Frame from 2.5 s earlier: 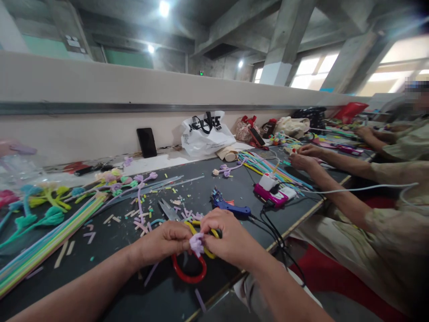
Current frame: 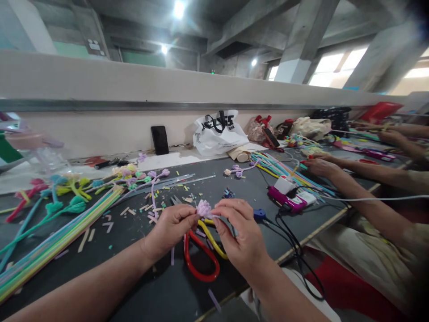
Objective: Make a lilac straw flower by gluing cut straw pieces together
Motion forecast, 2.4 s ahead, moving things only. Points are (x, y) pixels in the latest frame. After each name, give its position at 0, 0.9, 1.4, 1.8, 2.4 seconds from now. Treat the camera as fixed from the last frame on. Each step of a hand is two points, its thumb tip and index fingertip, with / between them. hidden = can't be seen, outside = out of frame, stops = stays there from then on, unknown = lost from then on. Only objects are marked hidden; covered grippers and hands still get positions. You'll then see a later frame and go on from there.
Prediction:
right hand: (218, 217)/(212, 214) (214, 220)/(212, 222) (213, 221)/(211, 227) (230, 217)/(221, 213) (216, 227)/(208, 220)

